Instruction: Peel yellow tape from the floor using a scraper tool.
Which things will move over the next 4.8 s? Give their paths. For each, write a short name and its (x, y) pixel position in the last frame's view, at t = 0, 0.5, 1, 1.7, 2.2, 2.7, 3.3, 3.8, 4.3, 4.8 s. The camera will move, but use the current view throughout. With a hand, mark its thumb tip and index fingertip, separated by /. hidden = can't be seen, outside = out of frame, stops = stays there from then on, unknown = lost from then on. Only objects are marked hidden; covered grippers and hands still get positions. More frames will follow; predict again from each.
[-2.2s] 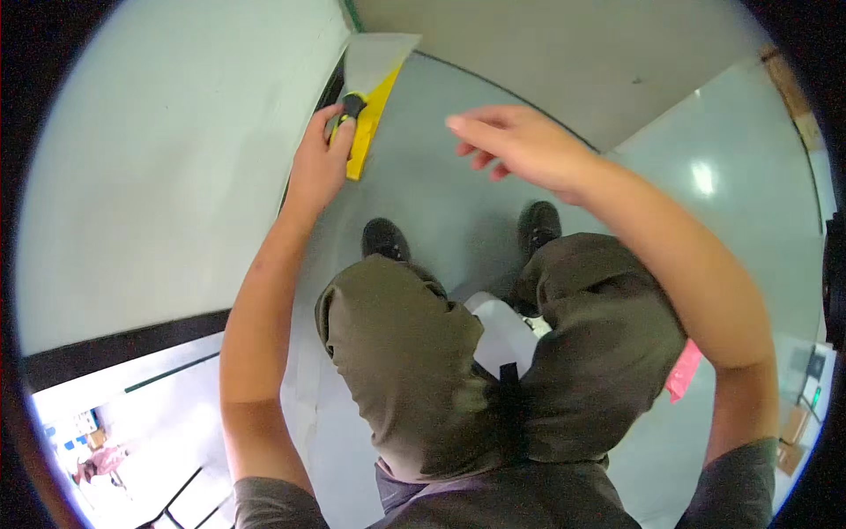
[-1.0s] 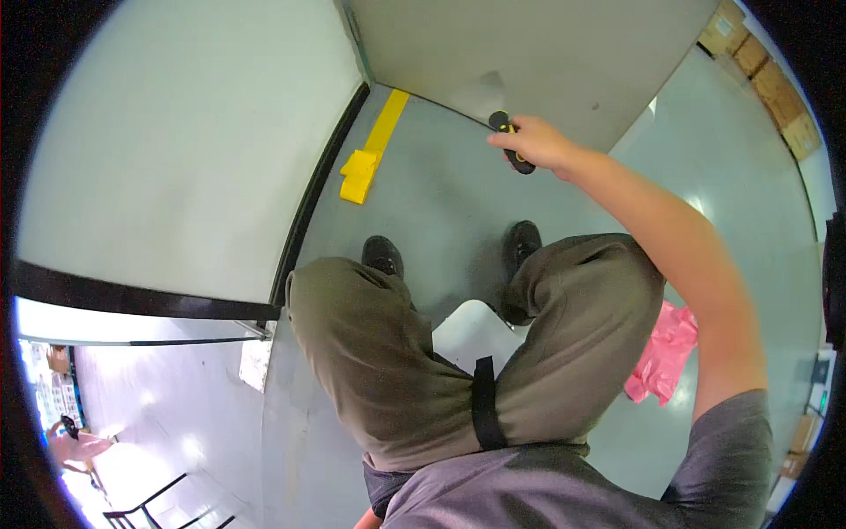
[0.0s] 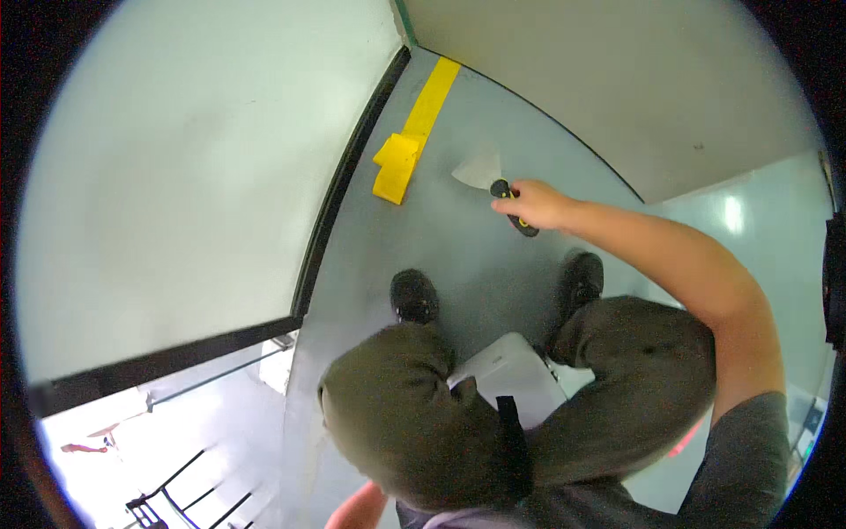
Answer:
scraper with black and yellow handle: (498, 188) (494, 147) (462, 142) (376, 240) (363, 252) (360, 243) (356, 234) (371, 212) (382, 214) (377, 226)
left hand: (371, 366)/(369, 362) (415, 233)/(412, 231) (470, 196)/(454, 196) (379, 250)/(363, 253) (365, 262)/(347, 261) (362, 251)/(346, 254) (358, 243)/(339, 240) (375, 221)/(357, 221) (387, 221)/(370, 227) (385, 234)/(368, 240)
right hand: (492, 202)/(511, 210) (484, 162)/(480, 174) (439, 169)/(448, 171) (525, 288)/(525, 285) (521, 283)/(522, 285) (525, 268)/(525, 278) (517, 256)/(515, 265) (506, 255)/(503, 266) (512, 255)/(508, 264) (517, 256)/(516, 265)

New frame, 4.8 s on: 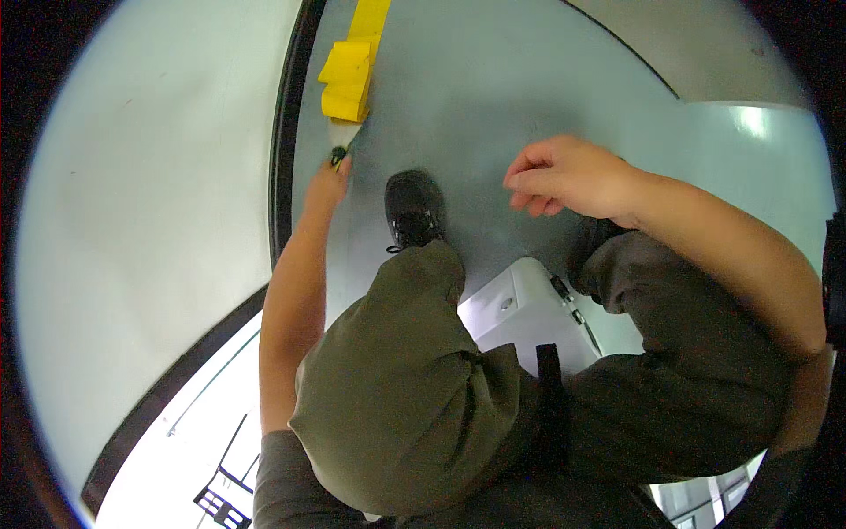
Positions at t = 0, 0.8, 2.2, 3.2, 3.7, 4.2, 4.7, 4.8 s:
scraper with black and yellow handle: (340, 149) (339, 139) (330, 117) (330, 140) (355, 133) (349, 118) (344, 99) (338, 120)
yellow tape strip: (350, 63) (342, 67) (347, 61) (347, 60) (349, 57) (344, 56) (360, 49) (348, 55)
left hand: (349, 157)/(334, 168) (347, 145)/(332, 155) (334, 123)/(319, 136) (336, 147)/(318, 152) (356, 143)/(342, 157) (352, 127)/(341, 135) (348, 111)/(338, 125) (342, 127)/(332, 133)
right hand: (510, 179)/(512, 187) (499, 179)/(502, 189) (531, 181)/(531, 191) (537, 163)/(536, 176) (536, 162)/(535, 174) (531, 156)/(528, 167) (541, 163)/(537, 176) (533, 156)/(530, 169)

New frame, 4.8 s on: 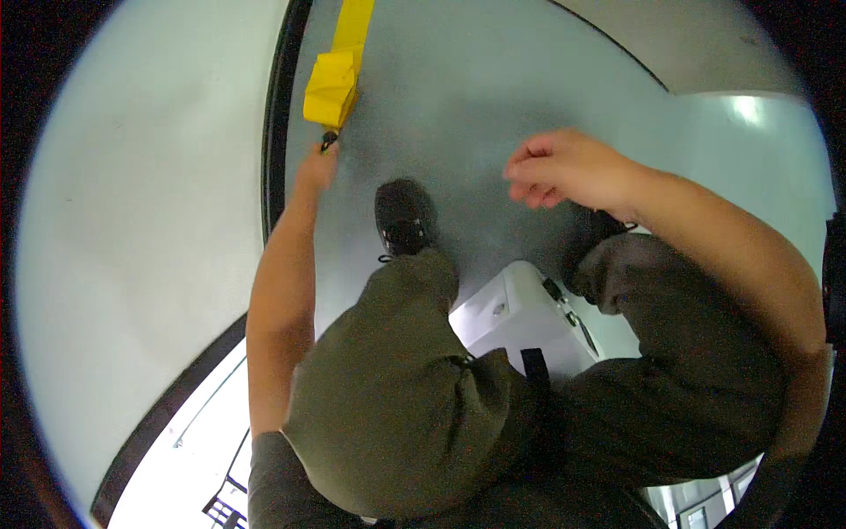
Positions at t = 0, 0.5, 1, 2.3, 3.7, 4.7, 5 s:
scraper with black and yellow handle: (330, 135) (321, 211) (303, 5) (393, 149) (335, 53) (329, 155) (324, 105)
yellow tape strip: (336, 71) (340, 75) (340, 75) (340, 75) (310, 36) (288, 57) (288, 57)
left hand: (334, 142)/(325, 148) (323, 227)/(314, 236) (336, 58)/(333, 83) (531, 308)/(517, 285) (324, 405)/(332, 346) (321, 410)/(329, 348) (315, 418)/(320, 357)
right hand: (513, 167)/(512, 180) (543, 127)/(544, 126) (407, 75)/(435, 121) (393, 171)/(420, 184) (332, 39)/(332, 54) (317, 162)/(331, 172) (312, 97)/(313, 112)

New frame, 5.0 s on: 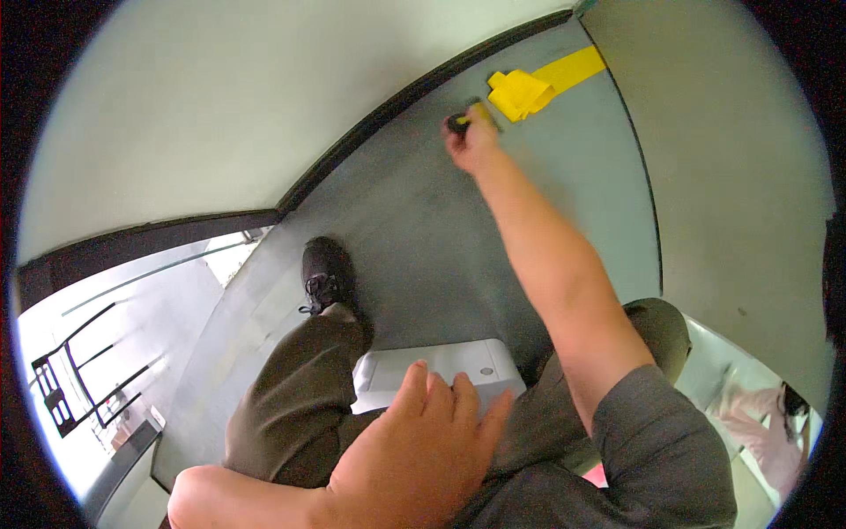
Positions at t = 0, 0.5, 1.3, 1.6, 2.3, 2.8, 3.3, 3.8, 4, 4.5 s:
scraper with black and yellow handle: (471, 120) (438, 132) (452, 138) (493, 131) (492, 116) (485, 129) (462, 142) (473, 145) (485, 130) (496, 101)
left hand: (475, 447)/(509, 398) (470, 442)/(501, 393) (478, 432)/(511, 381) (479, 432)/(515, 382) (480, 434)/(504, 388) (474, 428)/(501, 383) (483, 416)/(519, 373) (479, 420)/(501, 370) (471, 444)/(497, 396) (448, 453)/(450, 429)
right hand: (470, 106)/(456, 115) (441, 115)/(432, 125) (458, 127)/(450, 137) (487, 120)/(481, 128) (477, 107)/(471, 116) (478, 118)/(475, 125) (467, 130)/(460, 140) (463, 141)/(459, 154) (473, 124)/(476, 138) (465, 104)/(492, 119)

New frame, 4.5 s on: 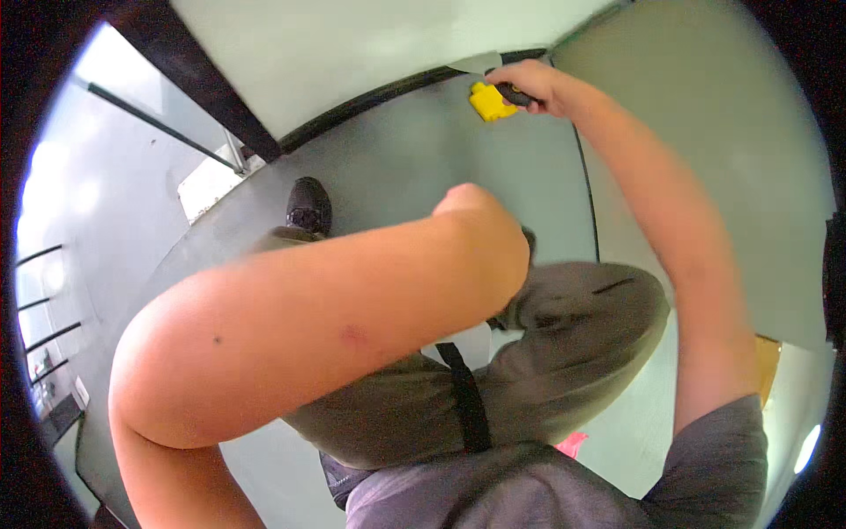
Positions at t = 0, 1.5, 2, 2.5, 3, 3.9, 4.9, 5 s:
scraper with black and yellow handle: (494, 79) (464, 140) (442, 134) (466, 119) (455, 135) (459, 120) (453, 122) (455, 115)
left hand: (471, 285)/(468, 268) (486, 192)/(503, 168) (461, 195)/(485, 161) (455, 209)/(478, 173) (466, 207)/(482, 167) (473, 210)/(486, 165) (472, 207)/(476, 164) (473, 209)/(478, 165)
right hand: (477, 77)/(488, 90) (458, 134)/(453, 145) (438, 123)/(434, 134) (450, 112)/(446, 120) (452, 123)/(448, 132) (447, 114)/(442, 124) (448, 111)/(442, 119) (451, 106)/(446, 114)

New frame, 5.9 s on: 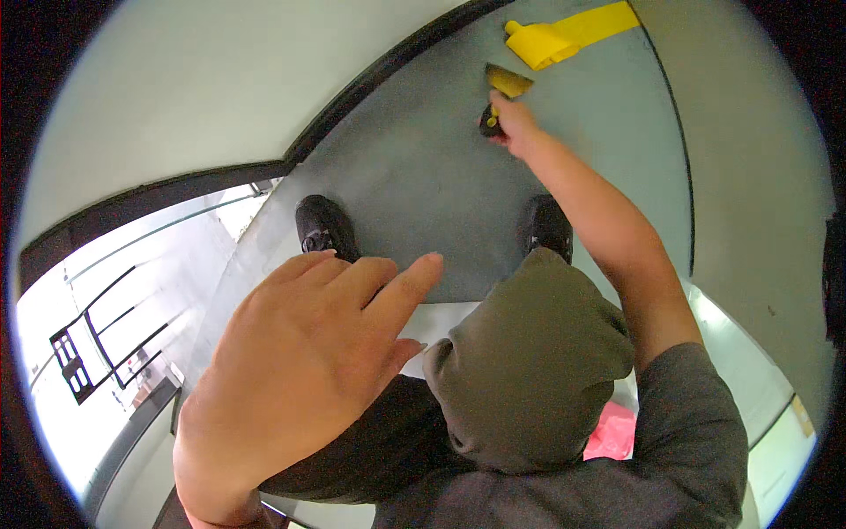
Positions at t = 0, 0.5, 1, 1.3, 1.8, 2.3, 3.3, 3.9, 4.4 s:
scraper with black and yellow handle: (501, 98) (493, 69) (502, 63) (500, 65) (495, 79) (470, 84) (503, 78) (513, 86) (529, 72)
left hand: (407, 357)/(431, 265) (405, 358)/(425, 265) (397, 353)/(418, 257) (392, 359)/(412, 265) (391, 352)/(412, 257) (390, 354)/(410, 260) (394, 347)/(412, 255) stops
right hand: (496, 86)/(491, 100) (480, 67)/(479, 77) (488, 56)/(485, 68) (482, 62)/(480, 73) (486, 65)/(482, 74) (467, 67)/(466, 77) (486, 82)/(484, 91) (505, 76)/(501, 87) (527, 65)/(521, 76)

